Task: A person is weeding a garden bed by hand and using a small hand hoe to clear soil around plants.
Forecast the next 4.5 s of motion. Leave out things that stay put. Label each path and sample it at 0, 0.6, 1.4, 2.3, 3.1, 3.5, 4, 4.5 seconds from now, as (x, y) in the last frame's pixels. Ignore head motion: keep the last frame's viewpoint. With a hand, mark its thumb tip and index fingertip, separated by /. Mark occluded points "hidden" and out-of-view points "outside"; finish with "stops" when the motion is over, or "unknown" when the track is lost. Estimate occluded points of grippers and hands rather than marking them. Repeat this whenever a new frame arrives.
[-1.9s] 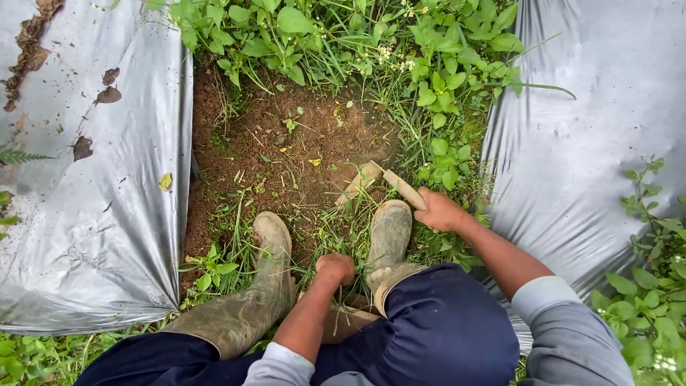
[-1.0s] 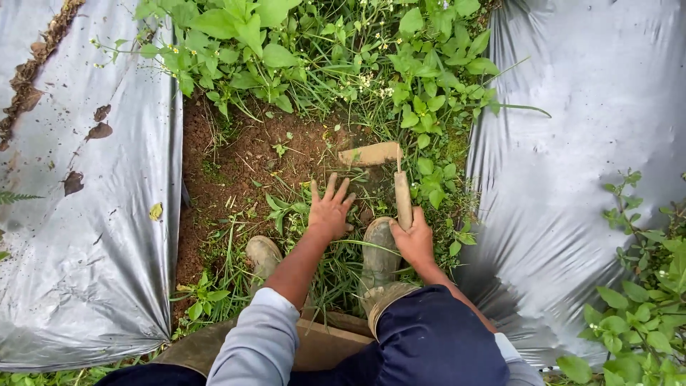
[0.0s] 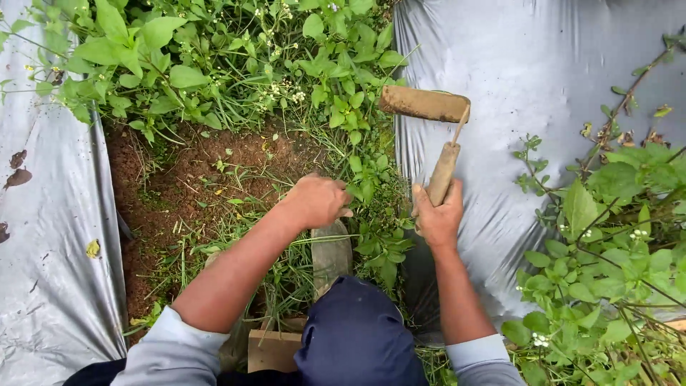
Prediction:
small hand hoe with wooden handle: (451, 146) (494, 165) (468, 165) (416, 206) (398, 182) (396, 175) (410, 184) (383, 206)
left hand: (347, 214)/(344, 208) (392, 200)/(381, 168) (388, 196)/(373, 180) (353, 205)/(358, 198) (347, 207)/(353, 202) (349, 210)/(357, 210) (358, 238)/(361, 243) (357, 245)/(352, 252)
right hand: (421, 185)/(433, 185) (453, 197)/(464, 197) (428, 198)/(445, 195) (389, 244)/(410, 238) (379, 219)/(396, 216) (376, 216)/(396, 211) (391, 223)/(407, 219) (376, 247)/(390, 240)

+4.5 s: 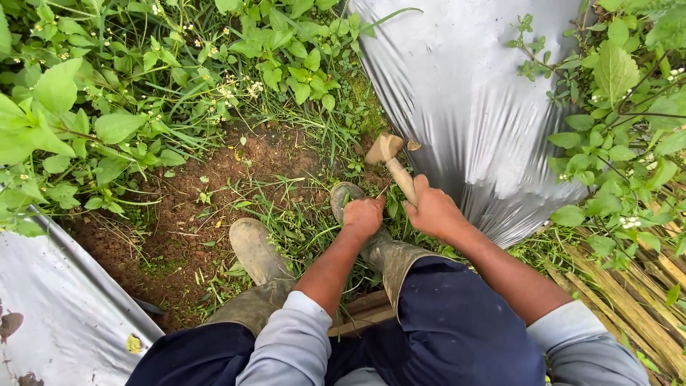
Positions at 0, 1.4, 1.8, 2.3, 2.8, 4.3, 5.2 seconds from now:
small hand hoe with wooden handle: (392, 163) (428, 186) (487, 204) (461, 213) (445, 211) (439, 212) (410, 198)
bunch of leafy weeds: (396, 207) (396, 207) (418, 216) (384, 223) (383, 227) (355, 214) (317, 191)
left hand: (379, 209)/(376, 217) (365, 180)/(359, 150) (440, 208)/(413, 165) (388, 209)/(388, 190) (386, 222)/(389, 196) (368, 214)/(370, 215) (344, 198)/(342, 198)
right hand: (406, 206)/(415, 192) (428, 231)/(437, 221) (459, 233)/(477, 223) (439, 232)/(454, 232) (439, 247)/(450, 237) (447, 252)/(451, 240) (410, 232)/(418, 223)

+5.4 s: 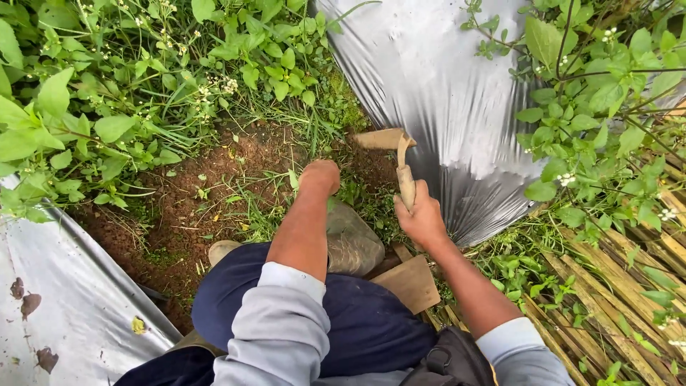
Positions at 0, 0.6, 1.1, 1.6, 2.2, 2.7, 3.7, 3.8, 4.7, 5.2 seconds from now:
small hand hoe with wooden handle: (403, 167) (385, 180) (387, 171) (404, 162) (410, 91) (414, 82) (414, 75) stops
bunch of leafy weeds: (301, 180) (273, 173) (273, 170) (303, 162) (338, 166) (351, 200) (265, 188) (229, 198) (175, 249) (175, 249)
left hand: (327, 185)/(327, 187) (304, 166)/(302, 171) (305, 157)/(301, 167) (324, 156)/(322, 160) (344, 188)/(356, 161) (346, 200)/(359, 195) (267, 186)/(266, 186) (227, 206)/(226, 206) (308, 195)/(307, 187) (279, 262)/(267, 267)
right hand: (396, 200)/(409, 193) (385, 216)/(395, 204) (387, 208)/(399, 197) (403, 193)/(415, 186) (420, 127)/(428, 108) (422, 118)/(429, 101) stops

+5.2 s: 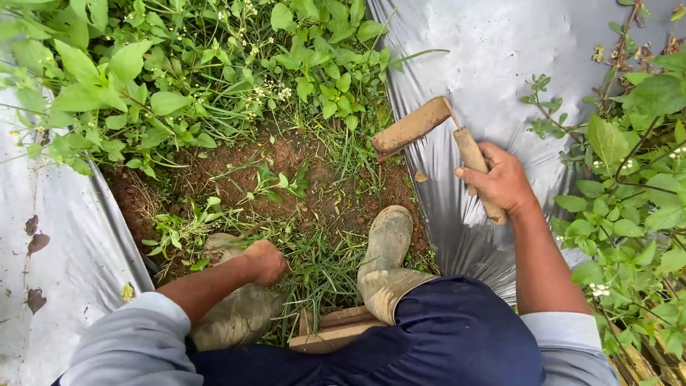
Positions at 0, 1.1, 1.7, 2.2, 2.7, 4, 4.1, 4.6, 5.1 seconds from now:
small hand hoe with wooden handle: (461, 131) (463, 139) (352, 117) (354, 148) (354, 130) (368, 170) (363, 144) (362, 151) (369, 164)
left hand: (275, 273)/(263, 274) (296, 201)/(311, 187) (292, 179)/(289, 184) (285, 188)/(286, 194) (281, 195)/(292, 187) (282, 203)/(279, 206) (279, 199)/(274, 211) (264, 210)/(265, 213) (254, 194)/(256, 187)
right hand: (458, 175)/(464, 158) (470, 160)/(472, 161) (353, 157)/(359, 150) (354, 185)/(366, 178) (357, 163)/(364, 159) (357, 202)/(364, 201) (351, 178)/(358, 176) (349, 182)/(357, 184) (362, 200)/(370, 199)

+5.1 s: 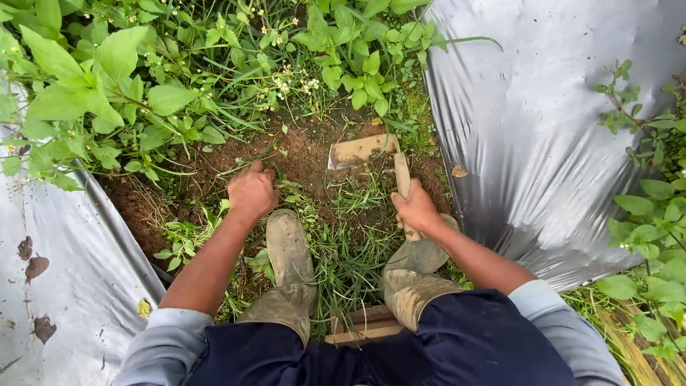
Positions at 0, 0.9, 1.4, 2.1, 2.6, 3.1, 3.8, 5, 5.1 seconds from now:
small hand hoe with wooden handle: (399, 155) (432, 178) (434, 199) (568, 100) (559, 88) (560, 89) (558, 88) stops
left hand: (272, 192)/(272, 184) (406, 190)/(391, 158) (385, 190)/(375, 194) (416, 144)/(399, 126) (387, 165)/(378, 171) (386, 157)/(375, 153) (399, 115)/(397, 112) (384, 150)/(372, 151) (400, 144)/(390, 145)
right hand: (393, 195)/(399, 193) (431, 213)/(447, 202) (432, 234)/(447, 223) (505, 138)/(529, 137) (503, 131)/(527, 128) stops

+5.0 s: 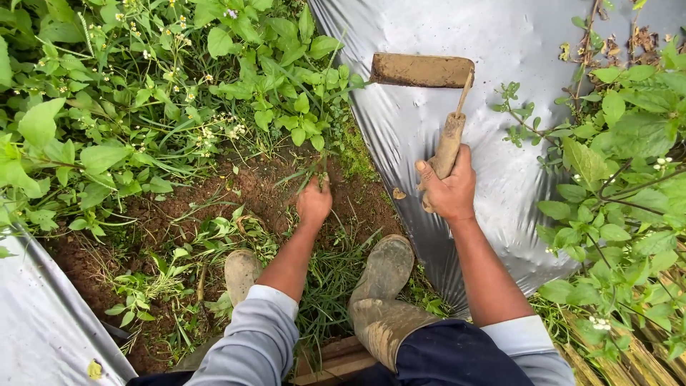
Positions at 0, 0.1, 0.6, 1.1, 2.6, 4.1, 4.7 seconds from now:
small hand hoe with wooden handle: (457, 115) (458, 115) (456, 115) (456, 114) (455, 114) (455, 113) (441, 109)
left hand: (329, 183)/(322, 184) (341, 177)/(336, 177) (321, 176)/(315, 176) (332, 178)/(329, 190) (336, 153)/(330, 146) (296, 224)/(311, 222) (321, 167)/(322, 150)
right hand: (418, 162)/(440, 156) (420, 162)/(442, 157) (419, 161)/(442, 155) (417, 160)/(440, 155) (419, 162)/(442, 156) (421, 159)/(438, 157) (428, 146)/(430, 146)

